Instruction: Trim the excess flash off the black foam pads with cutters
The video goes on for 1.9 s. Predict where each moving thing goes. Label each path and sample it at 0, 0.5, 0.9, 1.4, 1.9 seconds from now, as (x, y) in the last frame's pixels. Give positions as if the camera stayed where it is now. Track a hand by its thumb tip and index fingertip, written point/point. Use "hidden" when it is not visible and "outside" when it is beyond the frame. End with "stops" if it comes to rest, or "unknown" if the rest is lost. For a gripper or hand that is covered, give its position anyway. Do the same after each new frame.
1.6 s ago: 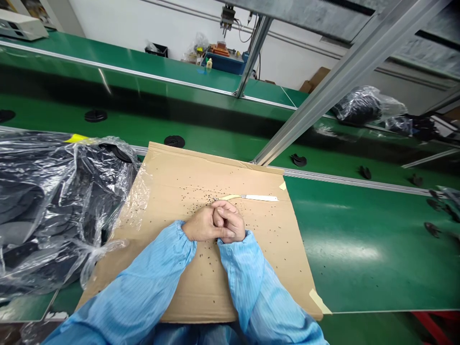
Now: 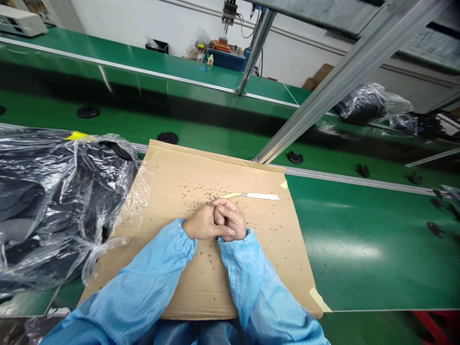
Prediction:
left hand: (234, 234)/(218, 229) (234, 234)/(219, 230) (234, 233)/(218, 230) (232, 229)/(220, 196) (177, 258)/(168, 232)
right hand: (220, 206)/(214, 203) (220, 206)/(214, 203) (220, 205)/(214, 203) (230, 209)/(225, 210) (227, 217)/(222, 215)

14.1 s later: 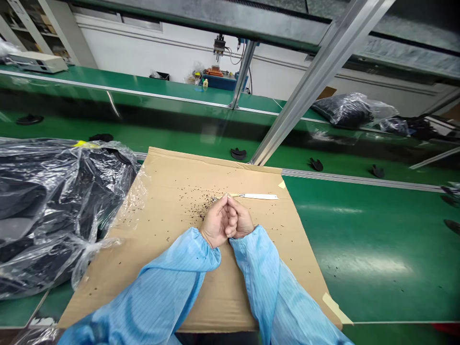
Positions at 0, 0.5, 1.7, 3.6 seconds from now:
curved black foam pads: (238, 153) (238, 153) (238, 153) (215, 207)
left hand: (226, 195)/(232, 213) (226, 195)/(233, 213) (226, 195)/(233, 213) (230, 196)/(230, 197)
right hand: (226, 193)/(233, 214) (226, 193)/(232, 214) (226, 194)/(232, 214) (245, 202)/(243, 202)

